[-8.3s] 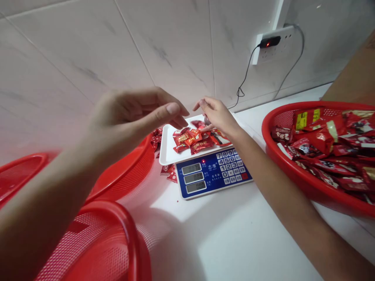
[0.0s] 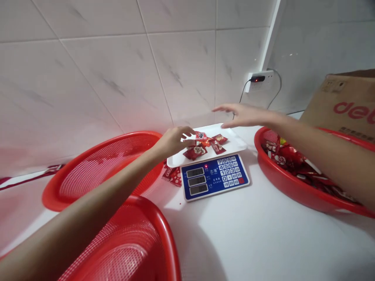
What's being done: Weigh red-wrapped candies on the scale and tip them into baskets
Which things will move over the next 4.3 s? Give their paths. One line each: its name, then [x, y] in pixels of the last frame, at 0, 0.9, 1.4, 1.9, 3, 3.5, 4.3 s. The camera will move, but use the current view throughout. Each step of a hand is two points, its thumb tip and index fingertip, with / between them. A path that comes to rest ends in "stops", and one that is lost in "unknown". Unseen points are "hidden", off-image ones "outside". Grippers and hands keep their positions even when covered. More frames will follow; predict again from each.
large orange-red candy packet: hidden hidden hidden hidden [226, 109] [207, 121] [195, 126]
left hand: [196, 142]/[195, 137] [200, 147]/[197, 143] [200, 128]/[200, 126] [199, 135]/[197, 133] [192, 122]/[189, 116] [209, 129]/[201, 125] [193, 130]/[190, 125]
right hand: [222, 131]/[212, 115] [292, 142]/[290, 147] [247, 130]/[240, 127] [283, 162]/[276, 153] [219, 107]/[222, 97] [199, 119]/[203, 111] [200, 126]/[198, 115]

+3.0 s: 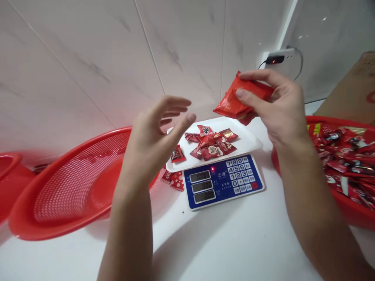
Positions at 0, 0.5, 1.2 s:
large orange-red candy packet: [243, 98] [217, 115] [200, 121]
left hand: [199, 116]/[194, 109] [220, 126]/[209, 120] [198, 126]/[194, 120]
right hand: [234, 94]/[238, 81] [207, 112]/[210, 102] [206, 122]/[204, 107]

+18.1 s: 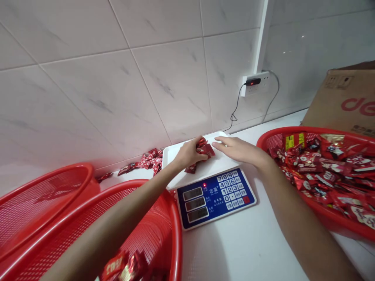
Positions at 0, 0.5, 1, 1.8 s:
bunch of red-wrapped candies: [201, 152] [188, 136] [191, 156] [191, 154]
left hand: [207, 158]/[206, 147] [196, 141]/[190, 134] [195, 167]/[195, 153] [192, 163]/[195, 148]
right hand: [211, 142]/[211, 142] [197, 167]/[201, 147] [203, 164]/[197, 157] [205, 157]/[200, 135]

